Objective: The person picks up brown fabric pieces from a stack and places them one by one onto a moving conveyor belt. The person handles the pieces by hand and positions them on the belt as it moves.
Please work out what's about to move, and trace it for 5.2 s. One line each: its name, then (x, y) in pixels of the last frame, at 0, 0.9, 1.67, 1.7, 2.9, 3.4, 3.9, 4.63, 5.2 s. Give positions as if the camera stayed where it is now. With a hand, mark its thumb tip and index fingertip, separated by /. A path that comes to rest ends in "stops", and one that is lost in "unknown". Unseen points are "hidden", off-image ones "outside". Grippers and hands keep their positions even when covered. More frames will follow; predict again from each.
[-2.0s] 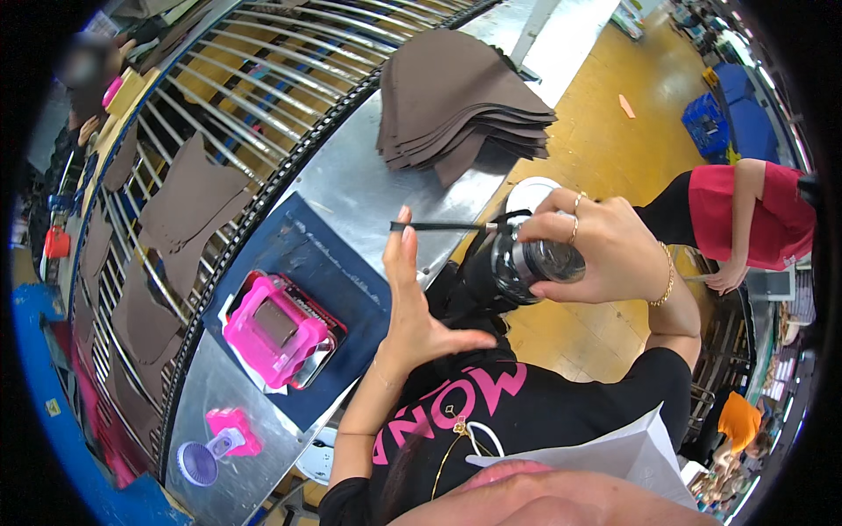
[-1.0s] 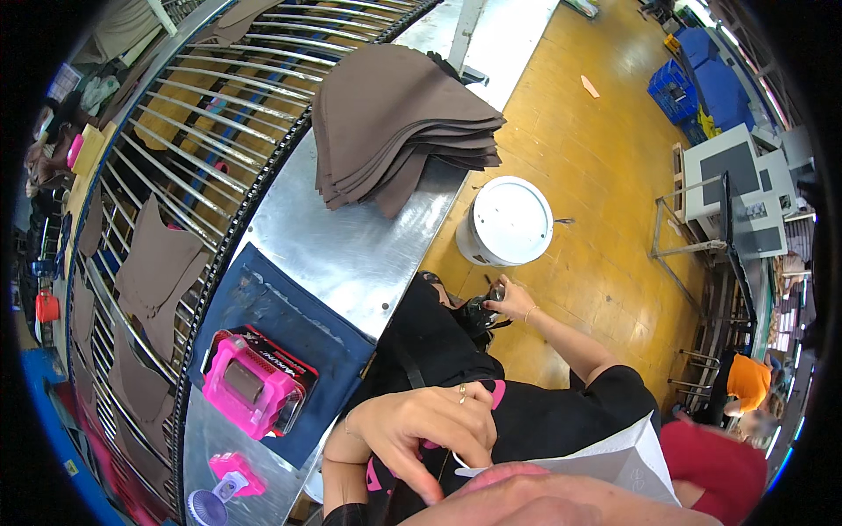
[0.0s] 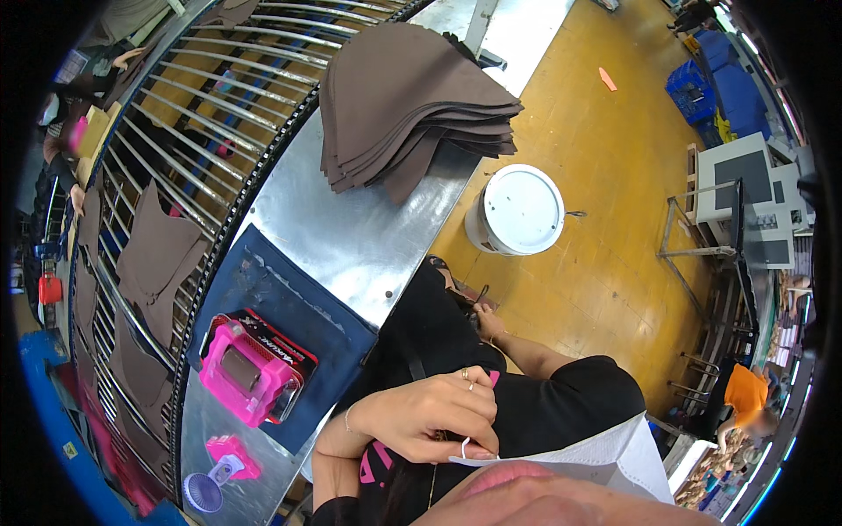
left hand: (485, 458)/(489, 452) (488, 444)/(497, 436) (503, 440)/(508, 434) (502, 437)/(509, 431) (495, 414)/(494, 406) (478, 454)/(480, 443) (436, 483)/(441, 474) outside outside
right hand: (472, 327)/(474, 308) (469, 320)/(464, 315) (466, 324)/(464, 320) (464, 323)/(462, 321) (518, 339)/(517, 342) (492, 314)/(493, 315) (473, 304)/(474, 304) (449, 469)/(408, 444) outside/(337, 511)

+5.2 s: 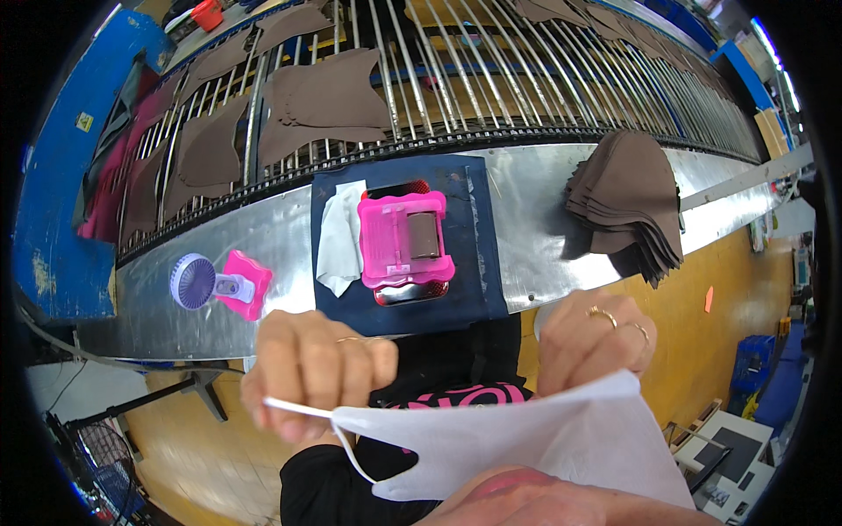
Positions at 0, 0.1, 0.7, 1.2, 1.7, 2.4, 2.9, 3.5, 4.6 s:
brown fabric piece: (637, 178) (637, 178) (637, 178) (630, 167) (634, 176) (638, 177) (483, 91) (311, 154) (574, 106)
left hand: (252, 439)/(280, 435) (233, 467)/(237, 470) unknown
right hand: (587, 408)/(566, 397) (578, 390)/(560, 377) (636, 380)/(589, 354) (664, 213)/(677, 218) (663, 221)/(673, 227) (685, 219)/(694, 212) (612, 136)/(623, 114) (404, 218)/(416, 198) (649, 183)/(651, 164)

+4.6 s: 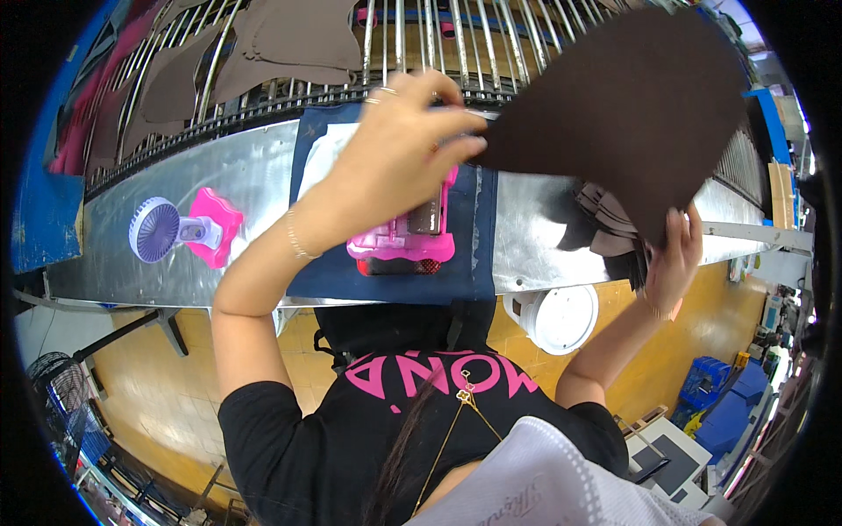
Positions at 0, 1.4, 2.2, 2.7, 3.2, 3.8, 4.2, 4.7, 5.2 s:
brown fabric piece: (631, 112) (510, 41) (510, 41) (510, 41) (510, 41) (510, 41) (510, 41) (510, 41) hidden
brown fabric piece: hidden (649, 188) (644, 120) (289, 113) (434, 133) (620, 234) (568, 41) (409, 13) (441, 25)
left hand: (466, 148)/(473, 124) (301, 148)/(303, 138) (389, 107)/(358, 28) (146, 191)/(143, 161) (269, 184)/(270, 166) (509, 166)/(505, 160) (315, 22)/outside (262, 210)/(235, 172) (245, 199)/(244, 170)
right hand: (673, 212)/(679, 193) (666, 244)/(672, 254) (720, 203)/(729, 178) (427, 174)/(439, 169) (504, 213)/(510, 209) (670, 266)/(676, 254) (634, 64)/(648, 61) (449, 37)/(471, 30) (641, 146)/(647, 141)

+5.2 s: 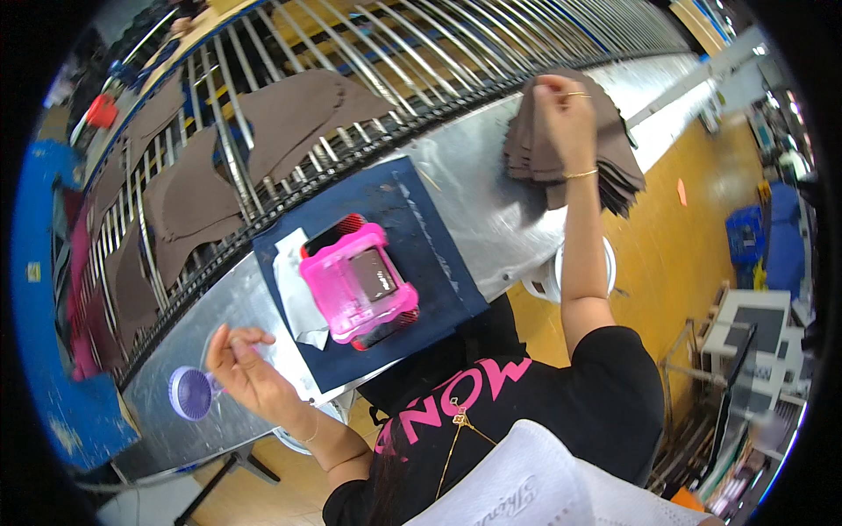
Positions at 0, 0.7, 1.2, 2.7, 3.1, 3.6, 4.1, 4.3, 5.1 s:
brown fabric piece: (599, 121) (587, 119) (316, 191) (521, 135) (350, 101) (260, 91) (270, 108) stops
brown fabric piece: hidden hidden hidden hidden (561, 128) (561, 128) (561, 128) (561, 128) (579, 122)
left hand: (239, 342)/(227, 321) (240, 348)/(267, 336) (220, 240)/(219, 208) (385, 164)/(379, 160) outside (179, 57)/(156, 29) (275, 343)/(221, 325) (280, 326)/(233, 304) (261, 339)/(267, 336)
right hand: (540, 90)/(544, 80) (643, 146)/(648, 139) (526, 113)/(517, 75) (600, 164)/(603, 169) (429, 83)/(425, 62) (320, 89)/(316, 84) (300, 92)/(311, 100) (341, 71)/(354, 84) (625, 154)/(639, 152)

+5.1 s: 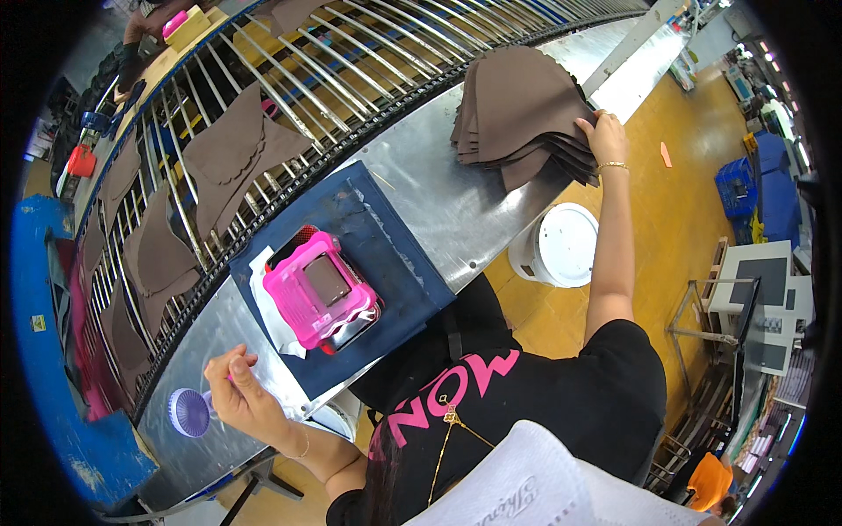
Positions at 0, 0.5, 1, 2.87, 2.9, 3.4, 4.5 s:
brown fabric piece: (526, 95) (461, 31) (164, 323) (306, 70) (280, 82) (236, 135) (211, 168)
brown fabric piece: hidden (515, 95) (515, 95) (515, 95) (515, 95) (515, 95) (527, 67)
left hand: (233, 355)/(241, 352) (239, 301)/(207, 279) (153, 371)/(151, 361) (227, 102)/(223, 95) (215, 111)/(207, 101) (212, 170)/(204, 170) (197, 223)/(194, 209)
right hand: (582, 118)/(597, 114) (582, 54)/(575, 32) (319, 257)/(330, 236) (554, 29)/(548, 13) (555, 31)/(550, 15) (594, 117)/(592, 114) (599, 91)/(604, 86)

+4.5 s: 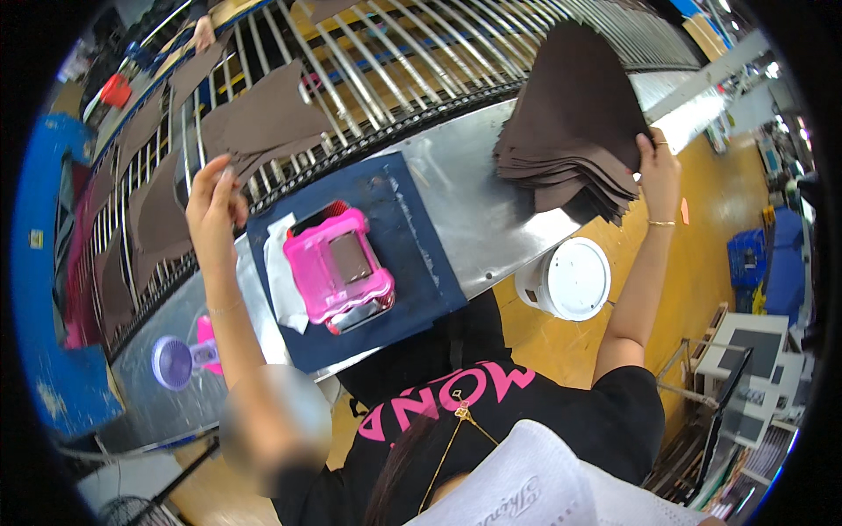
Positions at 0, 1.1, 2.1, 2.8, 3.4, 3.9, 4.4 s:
brown fabric piece: (579, 99) (255, 194) (454, 47) (367, 62) (357, 74) stops
brown fabric piece: hidden (545, 122) (545, 122) (545, 122) (545, 122) (572, 120) (542, 83)
left hand: (227, 172)/(227, 158) (163, 311)/(162, 300) (266, 198)/(256, 170) (213, 297)/(202, 281) (220, 281)/(216, 271) (218, 292)/(240, 300) (257, 241)/(260, 237)
right hand: (640, 135)/(644, 132) (352, 231)/(341, 216) (522, 134)/(516, 117) (359, 94)/(356, 83) (619, 127)/(615, 119) (608, 159)/(626, 160) (653, 115)/(646, 106)

